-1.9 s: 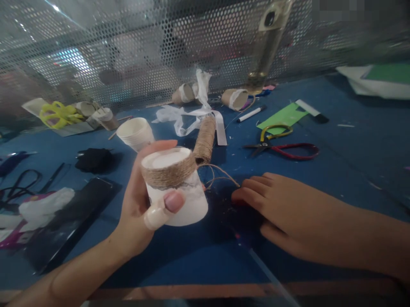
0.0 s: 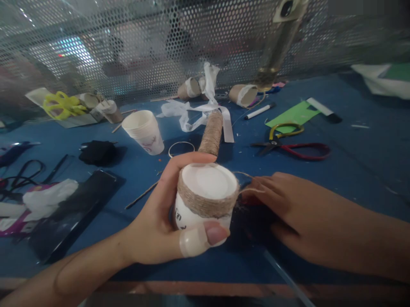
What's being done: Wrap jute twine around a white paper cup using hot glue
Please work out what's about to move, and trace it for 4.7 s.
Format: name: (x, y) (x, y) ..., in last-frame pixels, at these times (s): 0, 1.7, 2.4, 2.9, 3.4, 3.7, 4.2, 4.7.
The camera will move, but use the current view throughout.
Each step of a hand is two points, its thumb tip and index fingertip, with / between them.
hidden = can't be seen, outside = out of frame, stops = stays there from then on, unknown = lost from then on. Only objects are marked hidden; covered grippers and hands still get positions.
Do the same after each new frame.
white paper cup wrapped with jute twine: (206, 205) (144, 153) (192, 176) (193, 180) (196, 183) (193, 181) stops
dark blue hot glue gun: (250, 222) hidden (322, 198) (331, 176) (324, 181) (317, 179) (310, 182) (306, 187)
left hand: (216, 235)/(216, 161) (166, 169)/(136, 116) (208, 193)/(194, 142) (205, 197)/(198, 148) (198, 186)/(207, 154) (197, 180)/(204, 152) (196, 187)/(207, 159) (199, 192)/(205, 159)

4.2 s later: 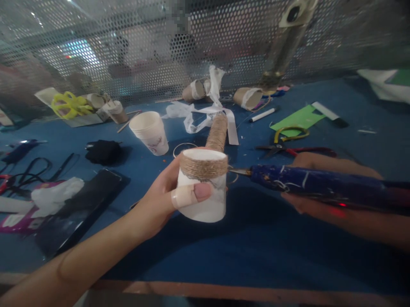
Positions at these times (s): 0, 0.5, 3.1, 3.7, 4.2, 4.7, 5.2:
dark blue hot glue gun: (320, 186) (316, 191) (304, 205) (314, 207) (322, 209) (322, 209) (316, 213)
left hand: (206, 187)/(216, 161) (209, 192)/(214, 160) (209, 194)/(212, 160) (205, 185)/(212, 159) (201, 178)/(217, 159) (210, 184)/(215, 158) (201, 181)/(214, 157)
right hand: (275, 185)/(296, 197) (273, 195)/(287, 199) (287, 197)/(285, 203) unknown

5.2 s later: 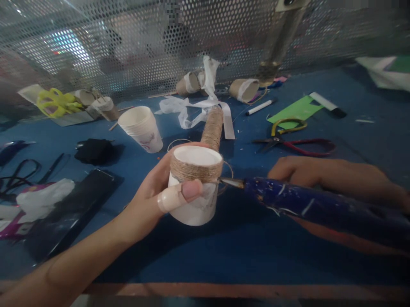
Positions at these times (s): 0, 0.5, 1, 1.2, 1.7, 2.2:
dark blue hot glue gun: (317, 209) (320, 223) (319, 214) (319, 213) (320, 216) (320, 217)
left hand: (192, 180)/(207, 153) (203, 190)/(211, 154) (200, 185)/(208, 151) (208, 184)/(207, 151) (197, 187)/(208, 153) (196, 182)/(210, 155)
right hand: (289, 192)/(294, 213) (318, 199)/(299, 208) (299, 187)/(320, 211) (300, 188)/(318, 211) (304, 186)/(321, 215) (299, 185)/(322, 213)

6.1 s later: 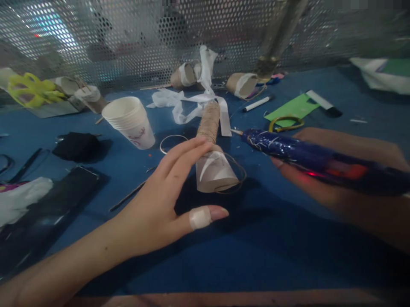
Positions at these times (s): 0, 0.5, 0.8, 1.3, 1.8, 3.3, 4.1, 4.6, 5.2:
white paper cup wrapped with jute twine: (215, 170) (221, 184) (229, 197) (233, 193) (211, 186) (196, 181) (192, 180) (193, 179) (205, 186)
dark blue hot glue gun: (314, 161) (315, 162) (315, 164) (319, 164) (334, 168) (324, 211) (323, 204) (322, 201) (335, 168)
left hand: (227, 197)/(219, 149) (229, 196)/(215, 179) (244, 224)/(220, 169) (238, 224)/(225, 190) (219, 198)/(205, 152) (210, 185)/(198, 137) (195, 179)/(192, 137) (193, 178)/(199, 141) (210, 186)/(205, 153)
right hand: (277, 158)/(288, 163) (275, 160)/(282, 162) (271, 159)/(280, 164) (272, 162)/(278, 165) (280, 168)/(295, 178) (296, 192)/(320, 211) (298, 191)/(313, 204) (285, 188)/(309, 202) (255, 186)/(266, 172)

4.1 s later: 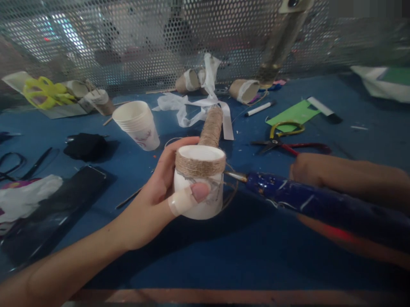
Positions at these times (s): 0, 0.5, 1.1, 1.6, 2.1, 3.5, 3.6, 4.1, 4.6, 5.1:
white paper cup wrapped with jute twine: (199, 181) (200, 180) (210, 187) (224, 192) (219, 193) (229, 199) (229, 199) (229, 200) (227, 197) (218, 191)
dark blue hot glue gun: (320, 206) (320, 203) (331, 174) (331, 190) (335, 172) (322, 165) (323, 166) (330, 174) (323, 172) (326, 168)
left hand: (202, 180)/(199, 141) (201, 179)/(206, 145) (215, 187)/(211, 156) (242, 201)/(223, 163) (236, 200)/(219, 165) (241, 203)/(229, 170) (241, 202)/(229, 169) (244, 204)/(232, 171) (241, 203)/(233, 167) (231, 198)/(219, 159)
right hand: (297, 194)/(312, 206) (285, 191)/(308, 205) (257, 188)/(267, 176) (253, 191)/(264, 188) (252, 186)/(266, 185) (249, 180)/(265, 186) (250, 180)/(264, 184) (254, 180)/(269, 185) (250, 180)/(264, 179) (252, 177)/(267, 183)

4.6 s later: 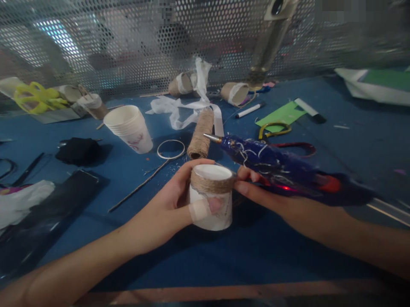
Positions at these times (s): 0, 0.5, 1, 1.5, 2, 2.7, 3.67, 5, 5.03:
white paper cup wrapped with jute twine: (211, 197) (204, 191) (197, 188) (196, 191) (196, 195) (193, 207) (189, 199) (186, 184) (186, 183)
dark blue hot glue gun: (291, 171) (294, 167) (293, 166) (299, 167) (301, 166) (298, 165) (298, 166) (302, 180) (302, 182)
left hand: (222, 201)/(217, 168) (214, 197)/(206, 161) (197, 167)/(213, 165) (193, 173)/(225, 180) (187, 170)/(227, 176) (181, 173)/(225, 189) (179, 176)/(210, 175) (194, 177)/(199, 157) (194, 178)/(198, 156)
right hand: (229, 180)/(246, 178) (231, 177)/(249, 182) (233, 178)/(243, 176) (239, 173)/(253, 177) (244, 172)/(251, 175) (246, 171)/(255, 178) (240, 173)/(251, 175) (243, 184)/(261, 188) (243, 184)/(261, 188)

